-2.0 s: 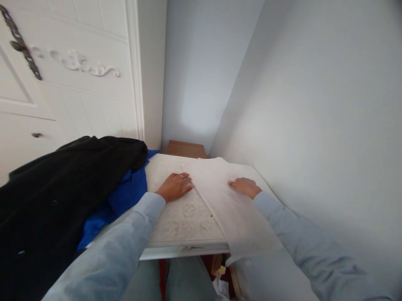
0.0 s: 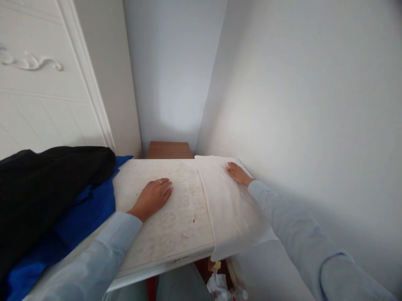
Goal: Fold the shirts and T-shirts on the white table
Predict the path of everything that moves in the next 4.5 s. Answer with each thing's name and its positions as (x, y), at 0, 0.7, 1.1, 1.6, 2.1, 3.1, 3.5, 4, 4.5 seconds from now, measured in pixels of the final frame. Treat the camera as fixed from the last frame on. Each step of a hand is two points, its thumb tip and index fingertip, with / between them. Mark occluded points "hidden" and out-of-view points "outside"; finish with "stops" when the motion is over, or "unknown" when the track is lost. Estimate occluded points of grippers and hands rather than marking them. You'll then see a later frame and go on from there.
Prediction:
white folded T-shirt: (231, 202) (234, 202) (236, 204) (234, 201) (236, 201) (239, 199) stops
left hand: (171, 189)/(172, 185) (232, 224)/(228, 202) unknown
right hand: (227, 169)/(227, 164) (227, 168)/(226, 162) (225, 165)/(225, 161) (222, 161)/(223, 158) (222, 161)/(223, 158) (235, 262)/(233, 256) outside outside outside

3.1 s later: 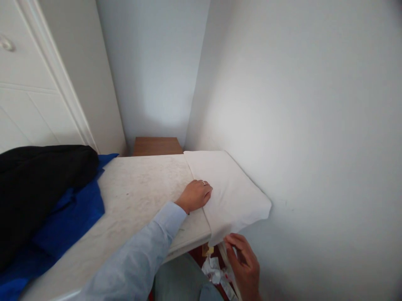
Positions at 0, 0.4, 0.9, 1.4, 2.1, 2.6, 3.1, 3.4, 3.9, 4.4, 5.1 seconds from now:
left hand: (209, 191)/(210, 195) (210, 222)/(214, 221) (153, 292)/(161, 300) (161, 300)/outside stops
right hand: (228, 245)/(226, 240) outside outside outside outside outside outside outside outside outside outside

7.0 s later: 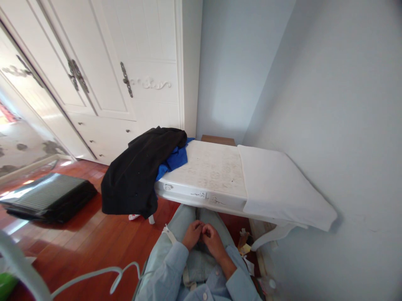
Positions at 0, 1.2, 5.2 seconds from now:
left hand: (203, 226)/(204, 229) (203, 225)/(205, 229) (157, 185)/(152, 179)

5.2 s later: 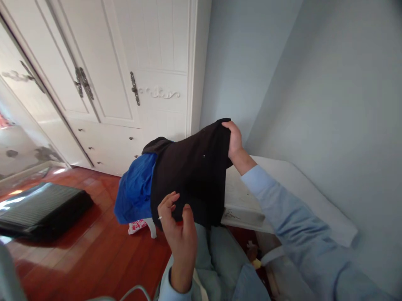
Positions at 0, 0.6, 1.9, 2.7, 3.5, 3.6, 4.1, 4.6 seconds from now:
black collared shirt: hidden (231, 196) (247, 188) (222, 159) (225, 177) (223, 187) (225, 190) (228, 188)
left hand: (184, 204)/(178, 197) (224, 181)/(212, 173) (207, 177)/(202, 174) unknown

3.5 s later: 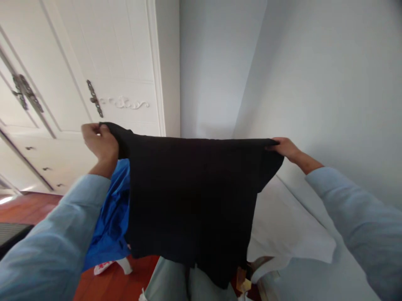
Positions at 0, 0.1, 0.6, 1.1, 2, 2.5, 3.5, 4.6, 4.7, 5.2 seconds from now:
black collared shirt: (193, 201) (195, 211) (200, 212) (200, 212) (204, 215) (204, 210) (197, 209) (202, 210) (202, 209) (207, 209)
left hand: (104, 130)/(100, 128) (127, 148)/(124, 146) (185, 165)/(185, 162) (181, 166)/(182, 166) (200, 182)/(202, 181) (193, 164)/(189, 161) (180, 174)/(176, 170) (181, 171)/(175, 169) (181, 167)/(175, 168) (194, 172)/(192, 166)
right hand: (266, 151)/(266, 150) (262, 169)/(261, 167) (231, 168)/(233, 168) (226, 168)/(222, 168) (223, 174)/(219, 172) (221, 164)/(221, 156) (276, 176)/(279, 175) (297, 189)/(298, 183) (295, 190)/(294, 185) (228, 176)/(225, 173)

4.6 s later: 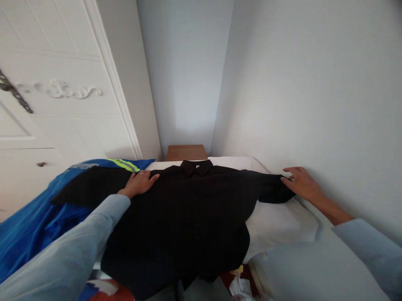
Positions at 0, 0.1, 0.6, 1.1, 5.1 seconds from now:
black collared shirt: (185, 219) (185, 219) (191, 216) (186, 216) (200, 232)
left hand: (157, 174)/(150, 172) (157, 170)/(151, 171) (174, 172)/(171, 166) (169, 171)/(163, 165) (184, 186)/(182, 177)
right hand: (281, 176)/(282, 170) (280, 178)/(279, 172) (213, 172)/(208, 169) (199, 174)/(199, 167) outside

